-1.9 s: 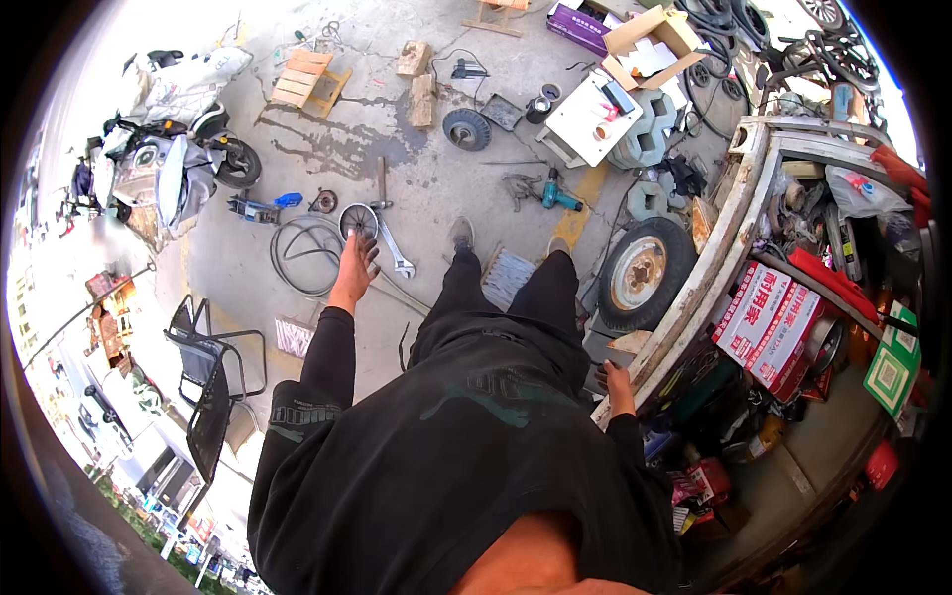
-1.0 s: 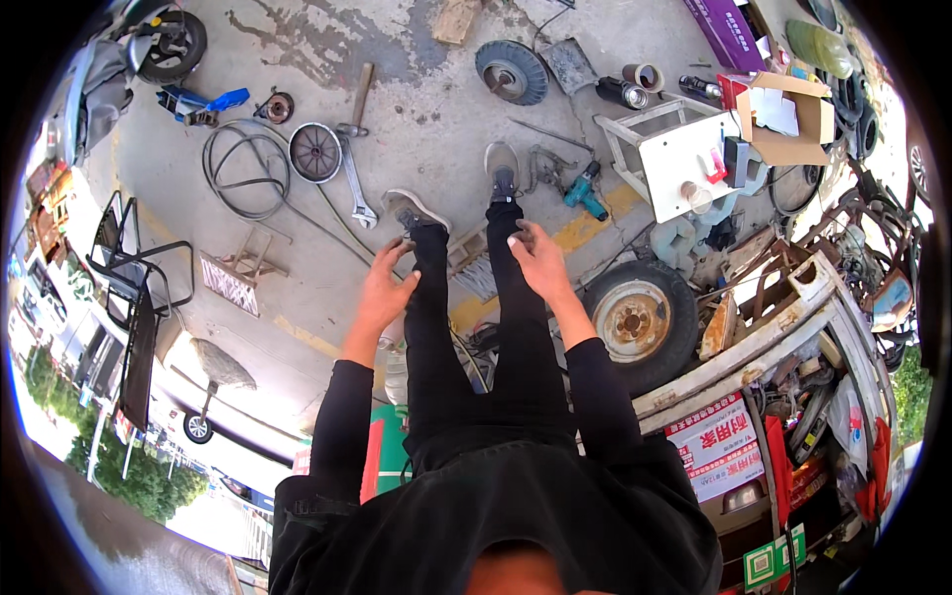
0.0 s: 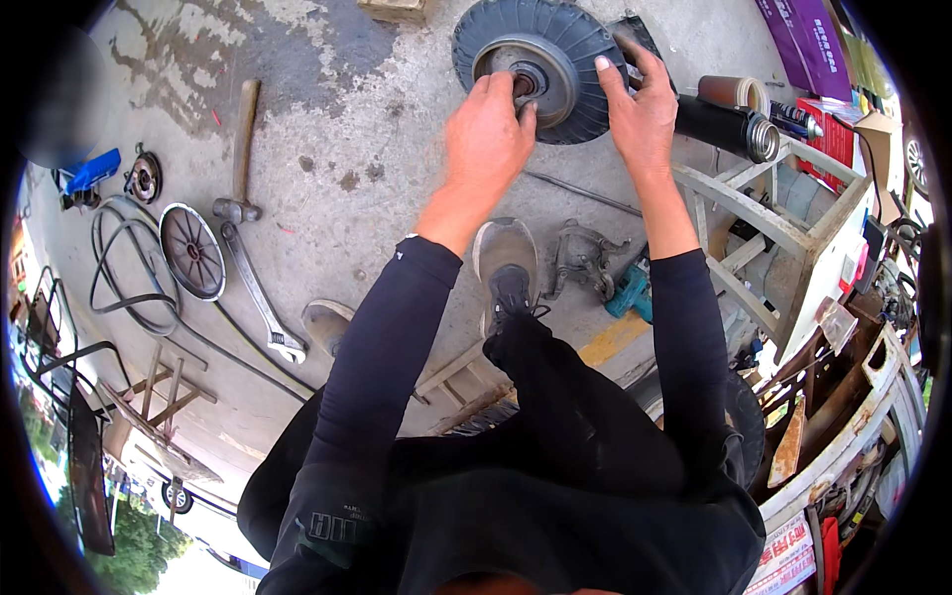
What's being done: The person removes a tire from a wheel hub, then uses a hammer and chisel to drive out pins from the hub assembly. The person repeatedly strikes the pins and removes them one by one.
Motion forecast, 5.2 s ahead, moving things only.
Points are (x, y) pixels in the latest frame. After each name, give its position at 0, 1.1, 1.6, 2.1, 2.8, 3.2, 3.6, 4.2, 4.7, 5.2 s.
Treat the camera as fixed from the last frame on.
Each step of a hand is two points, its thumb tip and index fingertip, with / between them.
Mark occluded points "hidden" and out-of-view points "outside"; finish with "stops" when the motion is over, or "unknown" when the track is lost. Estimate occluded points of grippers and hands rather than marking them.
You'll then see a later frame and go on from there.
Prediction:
round hub motor with axle and cable: (538, 71) (531, 75) (530, 76) (533, 78) (541, 75) (500, 98) (440, 137) (426, 150) (383, 199) (397, 227)
left hand: (532, 107)/(513, 83) (523, 89)/(506, 79) (529, 86)/(513, 73) (530, 93)/(510, 77) (519, 92)/(503, 88) (404, 113)/(410, 107) (371, 126)/(395, 117) (344, 158)/(382, 138) (301, 247)/(289, 228) (374, 264)/(384, 255)
right hand: (598, 63)/(619, 39) (600, 64)/(627, 46) (602, 68)/(627, 47) (607, 75)/(631, 54) (607, 67)/(630, 51) (536, 133)/(556, 109) (451, 219)/(447, 194) (465, 123)/(467, 109) (371, 271)/(359, 254) (415, 308)/(398, 290)

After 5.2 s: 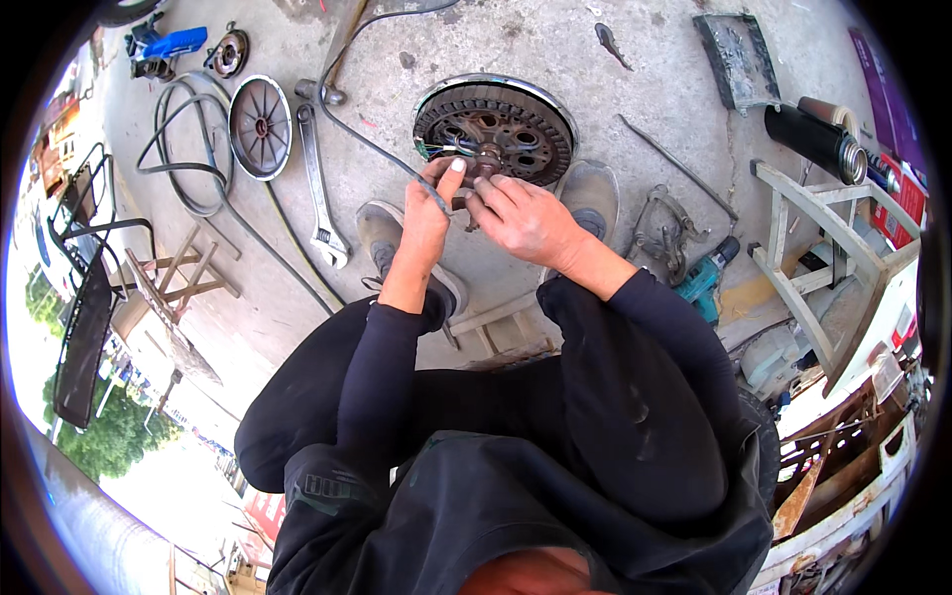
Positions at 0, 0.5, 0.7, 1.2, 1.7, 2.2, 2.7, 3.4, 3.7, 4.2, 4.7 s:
round hub motor with axle and cable: (492, 134) (492, 124) (484, 121) (484, 121) (484, 121) (457, 100) (465, 102) (485, 71) (485, 77) (471, 137) (437, 129)
left hand: (461, 161)/(471, 159) (341, 126)/(364, 123) (381, 121)/(389, 121) (208, 54)/(212, 38) (213, 99)/(210, 45) (408, 77)/(391, 66) (443, 112)/(411, 132) (494, 97)/(500, 117) (497, 98)/(505, 106) (433, 138)/(413, 178) (389, 141)/(355, 150)
right hand: (490, 219)/(478, 193) (478, 204)/(463, 186) (576, 190)/(575, 167) (705, 341)/(720, 330) (694, 350)/(703, 341) (665, 388)/(674, 381) (657, 385)/(664, 378) (667, 373)/(675, 365) (673, 366)/(681, 357) (697, 290)/(702, 272) (651, 241)/(659, 219)

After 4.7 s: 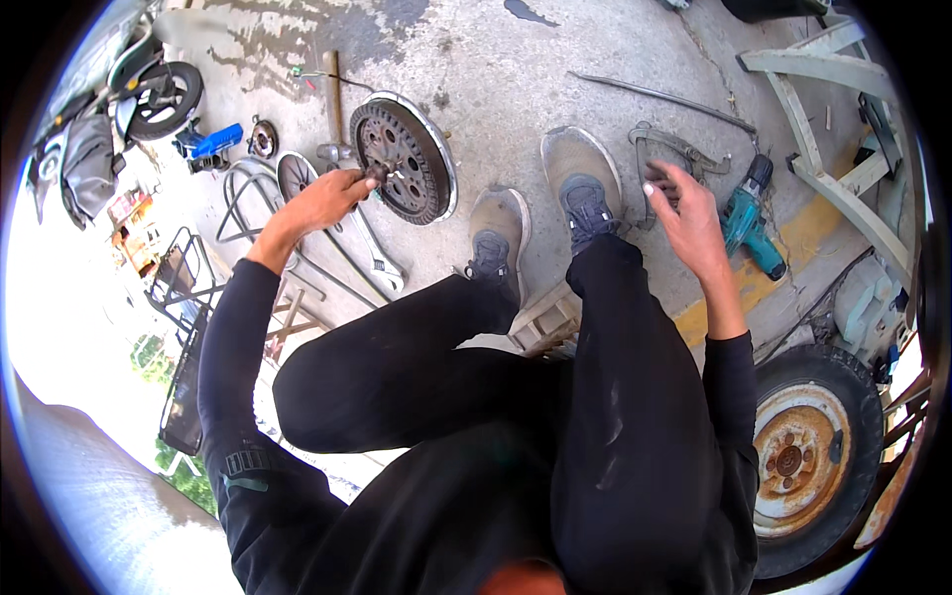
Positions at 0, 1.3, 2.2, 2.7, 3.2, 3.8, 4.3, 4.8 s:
round hub motor with axle and cable: (403, 159) (412, 157) (414, 156) (402, 134) (431, 103) (439, 117) (373, 259) outside
left hand: (376, 180)/(360, 194) (378, 175)/(356, 185) (383, 173)/(362, 181) (358, 163)/(341, 174) (403, 147)/(410, 164) (474, 145)/(454, 158) (433, 109)/(445, 118) (538, 468)/(575, 448)
right hand: (650, 192)/(653, 166) (644, 176)/(646, 148) (635, 168)/(637, 142) (635, 164)/(639, 138) (633, 169)/(638, 142) (698, 251)/(711, 220) (759, 419)/(781, 407) unknown

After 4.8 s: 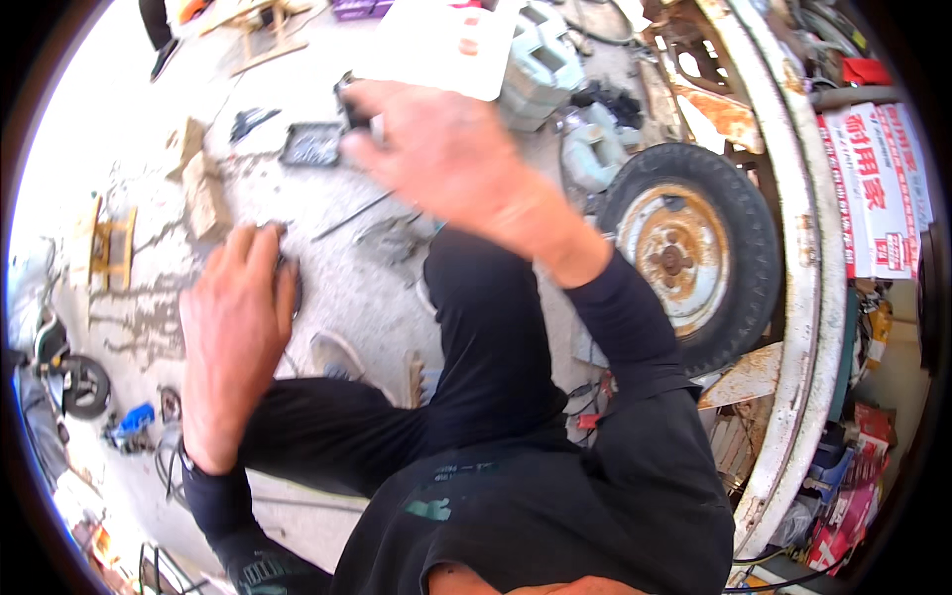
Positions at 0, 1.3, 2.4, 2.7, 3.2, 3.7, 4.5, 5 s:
left hand: (283, 272)/(274, 239) (140, 410)/(147, 425) (810, 322)/(805, 317) (809, 326)/(808, 319) (812, 328)/(811, 320) (807, 332)/(802, 321) outside/(573, 399) (71, 484)/(56, 416)
right hand: (361, 148)/(367, 109) (768, 499)/(771, 497) (815, 337)/(816, 343) (815, 324)/(813, 328) (823, 341)/(818, 345) (879, 373)/(875, 376) unknown

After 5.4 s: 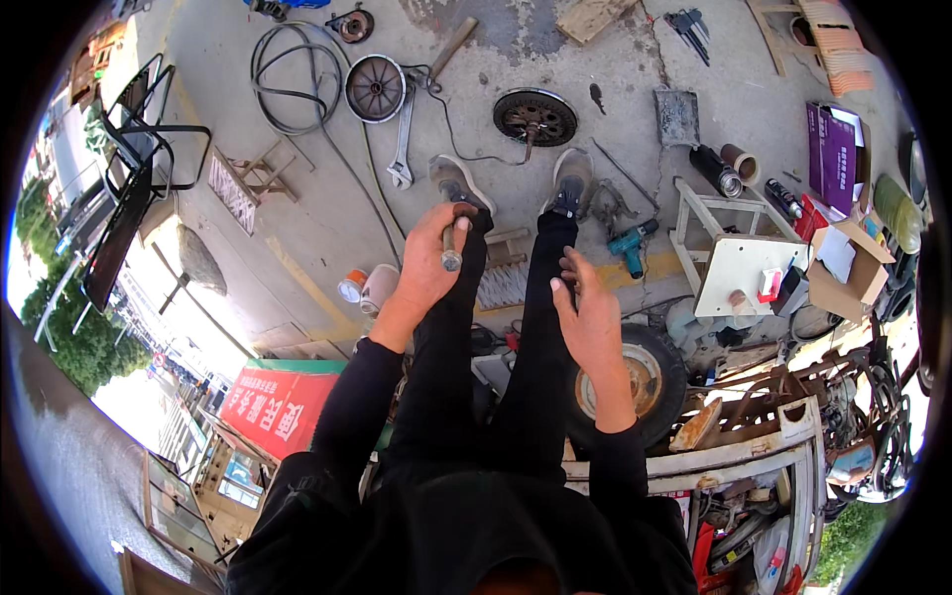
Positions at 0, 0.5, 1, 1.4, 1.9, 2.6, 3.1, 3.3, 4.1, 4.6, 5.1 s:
wooden-handled hammer: (445, 54) (445, 54) (460, 52) (511, 28) (436, 190) (563, 249) (611, 68) (605, 78) (540, 287) (618, 205) (627, 149)
long steel chisel: (451, 241) (386, 168) (342, 158) (395, 140) (412, 178) (581, 220) (620, 61) (608, 62) (544, 267) (626, 186) (636, 148)
folding stool with blue woven seat: (504, 274) (504, 274) hidden hidden hidden (513, 250) (523, 247) (535, 241) (535, 241) (533, 232) (541, 236)
left hand: (466, 221)/(468, 214) (402, 147)/(413, 153) (346, 135)/(362, 134) (402, 139)/(415, 133) (401, 190)/(420, 145) (529, 239)/(523, 234) (557, 257)/(553, 259) (559, 233)/(560, 236) (466, 226)/(494, 202) (540, 244)/(534, 236) (539, 252)/(535, 244)
right hand: (556, 285)/(569, 251) (514, 71)/(512, 51) (466, 47)/(468, 47) (535, 41)/(551, 28) (448, 189)/(451, 160) (565, 204)/(574, 182) (606, 76)/(623, 69) (599, 85)/(615, 74) (491, 251)/(493, 224) (612, 159)/(632, 151) (627, 124)/(639, 122)

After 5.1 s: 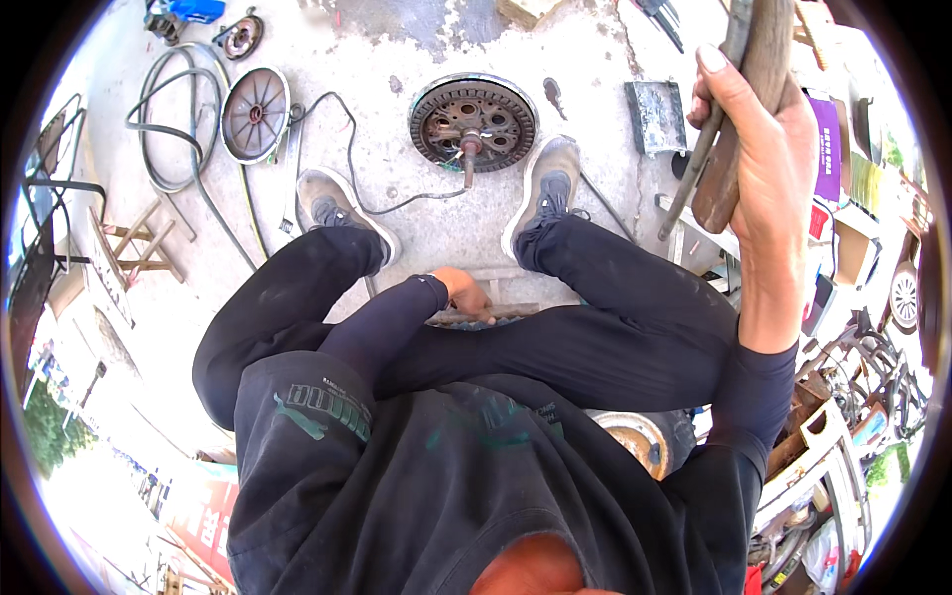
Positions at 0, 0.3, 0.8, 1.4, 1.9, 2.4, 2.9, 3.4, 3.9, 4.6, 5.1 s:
wooden-handled hammer: (756, 89) (736, 202) (600, 269) (726, 348) (786, 269) (791, 216) (779, 256) (707, 231) (691, 234) (656, 214) (530, 134)
long steel chisel: (714, 112) (698, 222) (576, 295) (397, 403) (402, 149) (310, 118) (354, 171) (399, 154) (410, 151) (434, 94) (446, 89)
left hand: (491, 325)/(482, 314) (508, 255)/(494, 237) unknown
right hand: (707, 58)/(708, 67) (736, 53)/(730, 70) (400, 220)/(409, 130) (756, 446)/(830, 295) (790, 206)/(769, 202) (743, 198)/(733, 190) (733, 250)/(724, 259) (650, 246)/(657, 261) (633, 249)/(642, 262) (598, 231)/(606, 209) (483, 162)/(546, 134)

